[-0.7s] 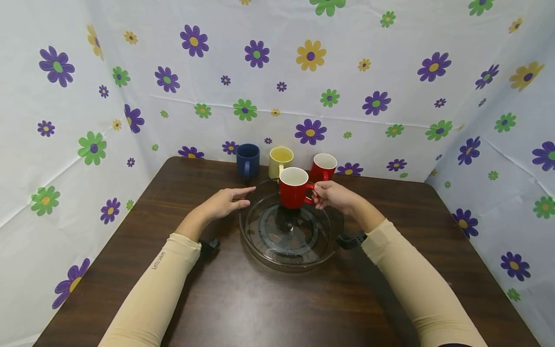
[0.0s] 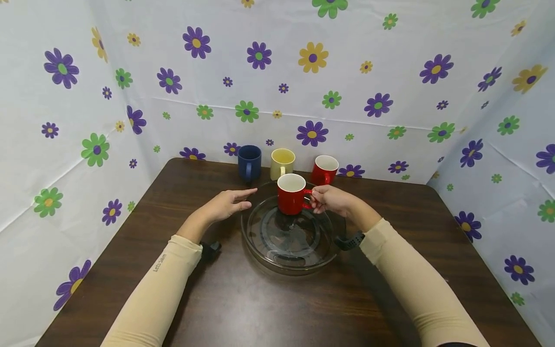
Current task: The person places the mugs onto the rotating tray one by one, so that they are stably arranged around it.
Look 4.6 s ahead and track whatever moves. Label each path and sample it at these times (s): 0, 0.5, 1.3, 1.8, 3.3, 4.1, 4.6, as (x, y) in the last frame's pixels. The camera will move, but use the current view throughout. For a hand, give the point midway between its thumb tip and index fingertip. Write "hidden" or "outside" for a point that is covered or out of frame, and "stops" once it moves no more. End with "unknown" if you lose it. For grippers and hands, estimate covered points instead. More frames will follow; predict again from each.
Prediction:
right hand: (312, 199) (309, 192) (308, 191) (308, 191) (329, 179) stops

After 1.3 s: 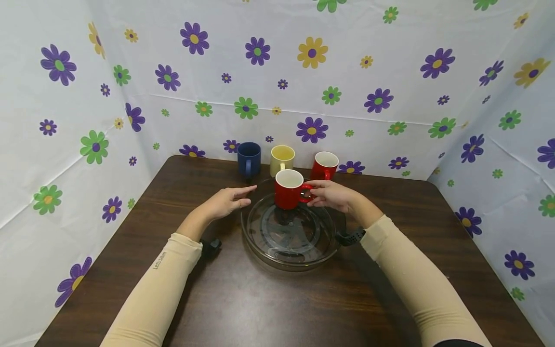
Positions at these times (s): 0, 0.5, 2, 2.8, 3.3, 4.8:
right hand: (307, 188) (308, 188) (329, 176) (330, 176) (331, 177) (302, 190)

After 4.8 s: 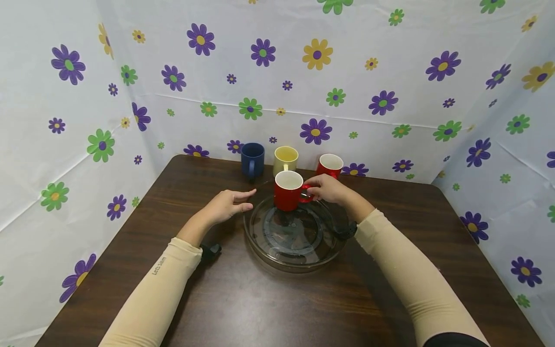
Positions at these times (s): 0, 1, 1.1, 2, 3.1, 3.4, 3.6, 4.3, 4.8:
right hand: (305, 191) (306, 190) (306, 190) (309, 193) (329, 176) (330, 180) stops

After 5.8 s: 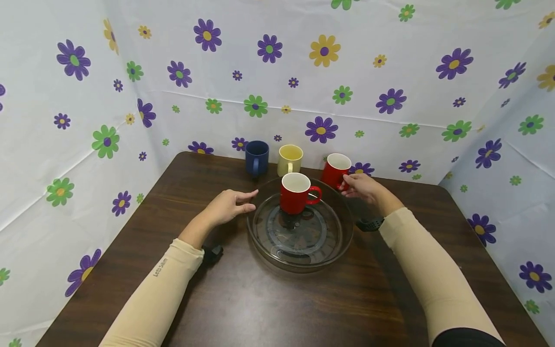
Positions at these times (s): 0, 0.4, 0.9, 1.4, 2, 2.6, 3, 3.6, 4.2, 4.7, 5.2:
red mug with white interior: (336, 170) (340, 171) (345, 170) (354, 167) (358, 165) (354, 171) (348, 177) (342, 185) (332, 192) (331, 196) (326, 199)
left hand: (255, 201) (255, 201) (254, 202) (252, 206) (251, 209) (251, 210) (250, 211) (249, 207) (252, 205) (253, 208) (252, 210)
right hand: (344, 182) (350, 182) (355, 180) (366, 180) (373, 179) (372, 186) (368, 193) (362, 201) (354, 206) (351, 210) (348, 211)

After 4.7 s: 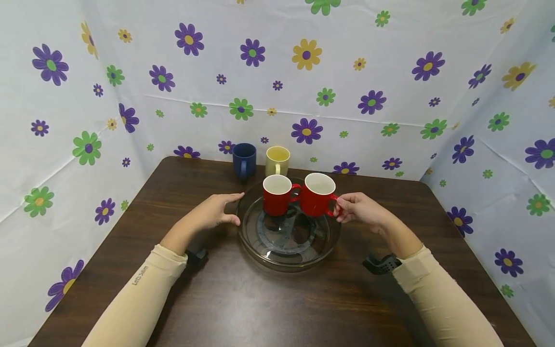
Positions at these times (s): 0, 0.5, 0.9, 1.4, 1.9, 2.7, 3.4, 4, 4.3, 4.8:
red mug with white interior: (317, 195) (314, 198) (310, 200) (305, 202) (304, 205) (304, 202) (305, 202) (301, 199) stops
right hand: (337, 208) (334, 209) (328, 210) (323, 212) (324, 213) (322, 212) (322, 211) (331, 204) (334, 207) (334, 209)

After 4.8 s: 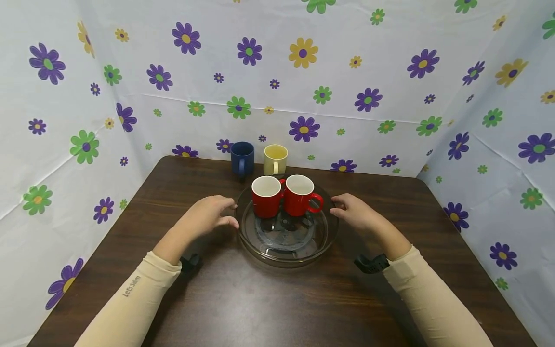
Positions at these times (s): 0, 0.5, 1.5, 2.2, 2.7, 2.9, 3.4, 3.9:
left hand: (234, 220) (234, 219) (237, 213) (237, 215) (237, 217) (236, 218) (234, 196) (234, 169)

